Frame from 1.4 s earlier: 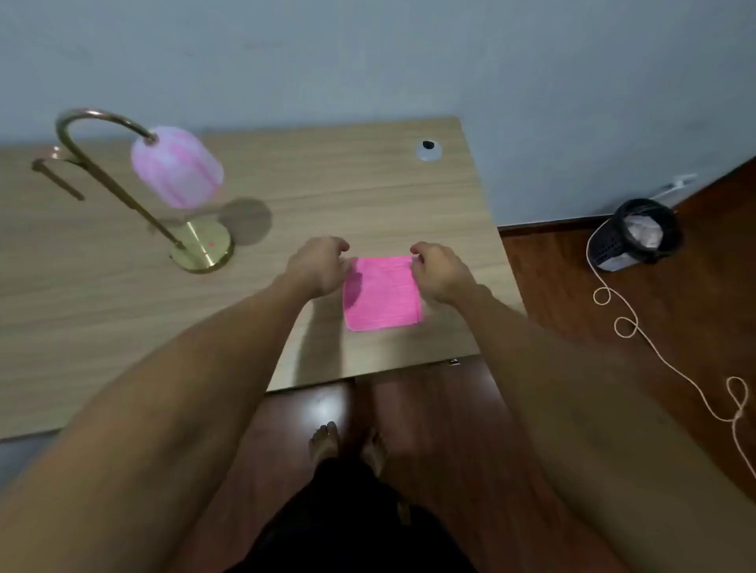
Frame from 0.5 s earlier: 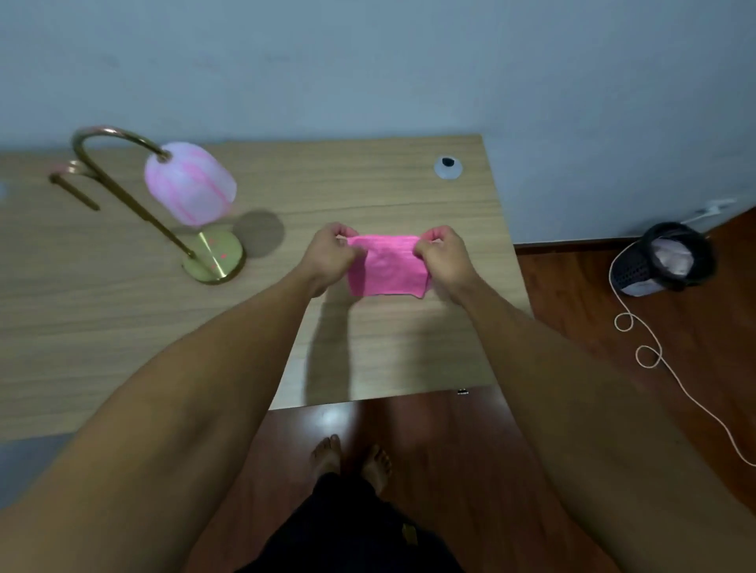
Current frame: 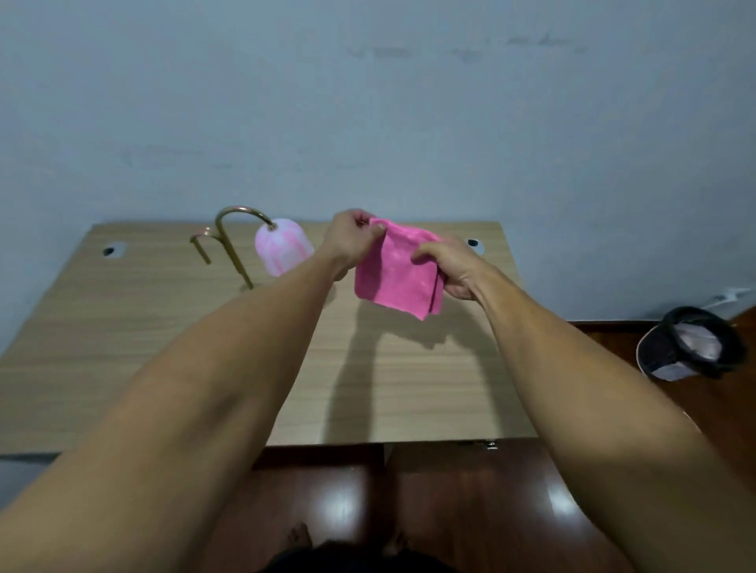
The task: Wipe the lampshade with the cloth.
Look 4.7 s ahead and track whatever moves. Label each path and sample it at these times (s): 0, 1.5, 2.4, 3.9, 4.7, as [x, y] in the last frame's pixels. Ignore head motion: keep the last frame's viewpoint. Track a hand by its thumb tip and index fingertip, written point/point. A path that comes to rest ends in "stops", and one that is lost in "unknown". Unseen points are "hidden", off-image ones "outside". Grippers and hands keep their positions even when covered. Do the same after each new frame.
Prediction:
pink cloth: [399, 269] [276, 257] [259, 246] [253, 251] [251, 249]
left hand: [379, 226]/[380, 229] [210, 215]/[213, 225] stops
right hand: [413, 268]/[405, 250] [292, 230]/[285, 223] [278, 226]/[278, 207] [241, 267]/[253, 231] [248, 262]/[241, 230]

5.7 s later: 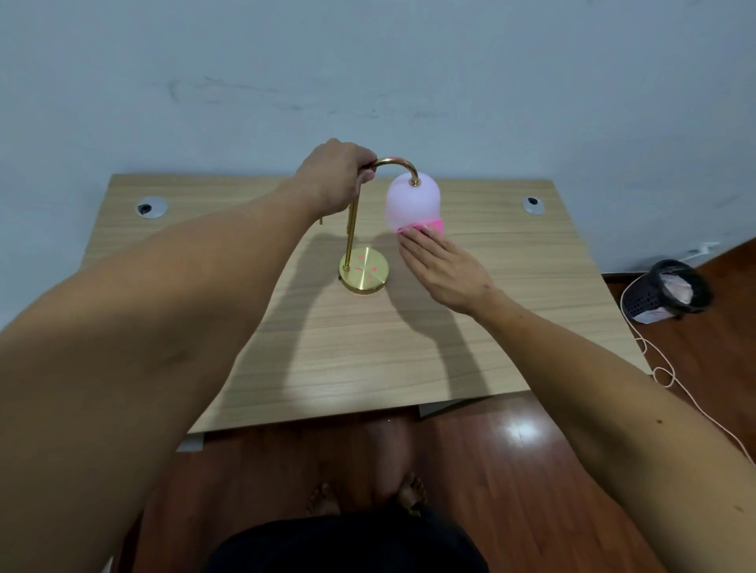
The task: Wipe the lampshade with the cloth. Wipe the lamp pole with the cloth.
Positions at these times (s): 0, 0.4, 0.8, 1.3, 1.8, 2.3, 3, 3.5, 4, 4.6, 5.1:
pink cloth: [424, 229] [456, 257] [430, 196] [435, 179] [429, 194] [414, 206] [413, 199] [419, 238] [454, 217] [424, 260] [458, 186]
left hand: [365, 168]/[363, 180] [368, 169]/[366, 182] [366, 169]/[363, 180] [366, 169]/[364, 181] [366, 169]/[363, 181] [365, 170]/[363, 182] [366, 169]/[362, 182] [366, 171]/[364, 183] [367, 170]/[364, 183] [366, 172]/[364, 185] [326, 221]/[298, 182]
right hand: [425, 259]/[409, 239] [478, 237]/[461, 231] [416, 209]/[429, 180] [434, 176]/[425, 163] [415, 190]/[424, 168] [393, 223]/[385, 182] [381, 217]/[380, 187] [407, 273]/[389, 243] [467, 192]/[452, 193] [421, 260]/[425, 244] [474, 147]/[444, 168]

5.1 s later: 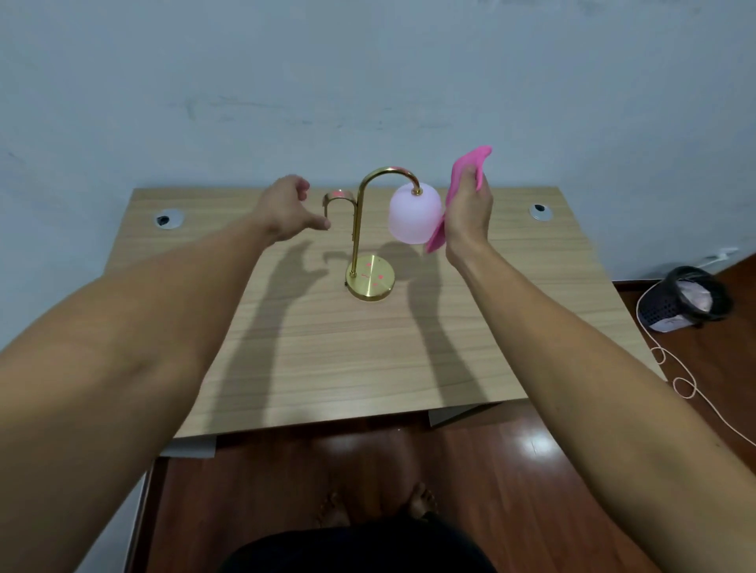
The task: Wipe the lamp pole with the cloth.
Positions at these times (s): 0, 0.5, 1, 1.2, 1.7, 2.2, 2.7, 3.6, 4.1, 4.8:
pink cloth: [458, 193] [393, 192] [394, 190] [411, 181] [407, 193] [369, 245] [364, 242] [334, 209] [342, 218] [391, 227]
left hand: [332, 228]/[306, 192] [331, 226]/[330, 229] stops
right hand: [472, 154]/[445, 175] [352, 203]/[355, 170] [363, 204]/[372, 166] [386, 183]/[409, 151] [373, 193]/[401, 161] [399, 212]/[387, 223] [365, 230]/[351, 219] [348, 233]/[338, 208] [352, 216]/[353, 210] [414, 203]/[410, 199]

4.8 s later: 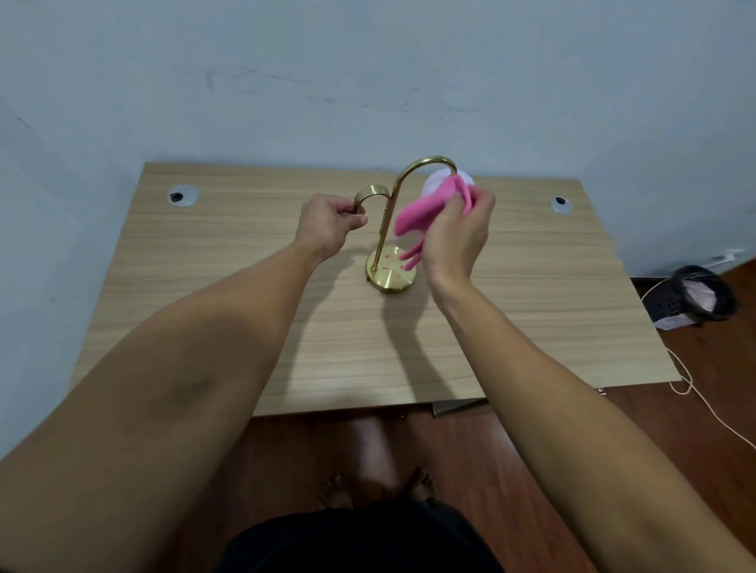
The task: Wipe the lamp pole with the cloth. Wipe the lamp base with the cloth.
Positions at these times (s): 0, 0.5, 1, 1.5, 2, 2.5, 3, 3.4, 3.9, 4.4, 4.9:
pink cloth: [430, 216] [377, 194] [380, 211] [439, 291] [416, 252] [415, 264] [418, 268] [409, 281] [422, 275] [404, 287] [419, 276]
left hand: [363, 221]/[359, 217] [361, 226]/[364, 219] [362, 228]/[359, 218] [375, 237]/[372, 246] [397, 217]/[390, 236] stops
right hand: [458, 192]/[452, 187] [386, 229]/[371, 193] [396, 240]/[382, 195] [457, 263]/[449, 270] [394, 244]/[395, 233] [402, 287]/[392, 258] [400, 289]/[394, 257] [393, 306]/[384, 277] [405, 295]/[397, 264] [381, 306]/[381, 274] [405, 294]/[396, 267]

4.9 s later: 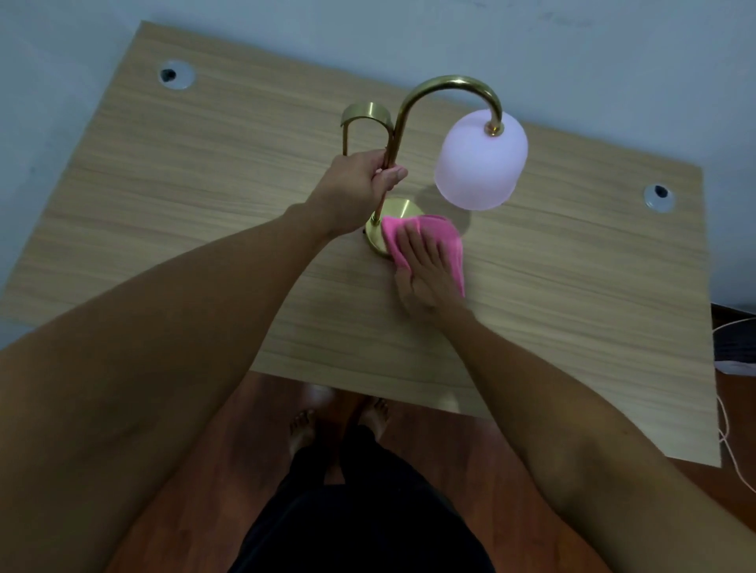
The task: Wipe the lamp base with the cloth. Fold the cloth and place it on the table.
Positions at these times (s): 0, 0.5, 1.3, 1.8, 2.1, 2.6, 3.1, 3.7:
pink cloth: [426, 249] [422, 226] [458, 267] [415, 261] [379, 276] [357, 305] [407, 285] [557, 326]
left hand: [401, 166]/[389, 186] [401, 166]/[392, 182] [400, 166]/[392, 185] [400, 168]/[390, 185] [402, 171]/[392, 183] [361, 232]/[373, 271] [379, 232]/[386, 233] [537, 283]/[542, 289]
right hand: [402, 266]/[403, 230] [393, 232]/[401, 199] [436, 269]/[428, 244] [374, 257]/[407, 238] [388, 251]/[368, 244] [382, 276]/[373, 275] [441, 280]/[432, 272] [603, 291]/[580, 297]

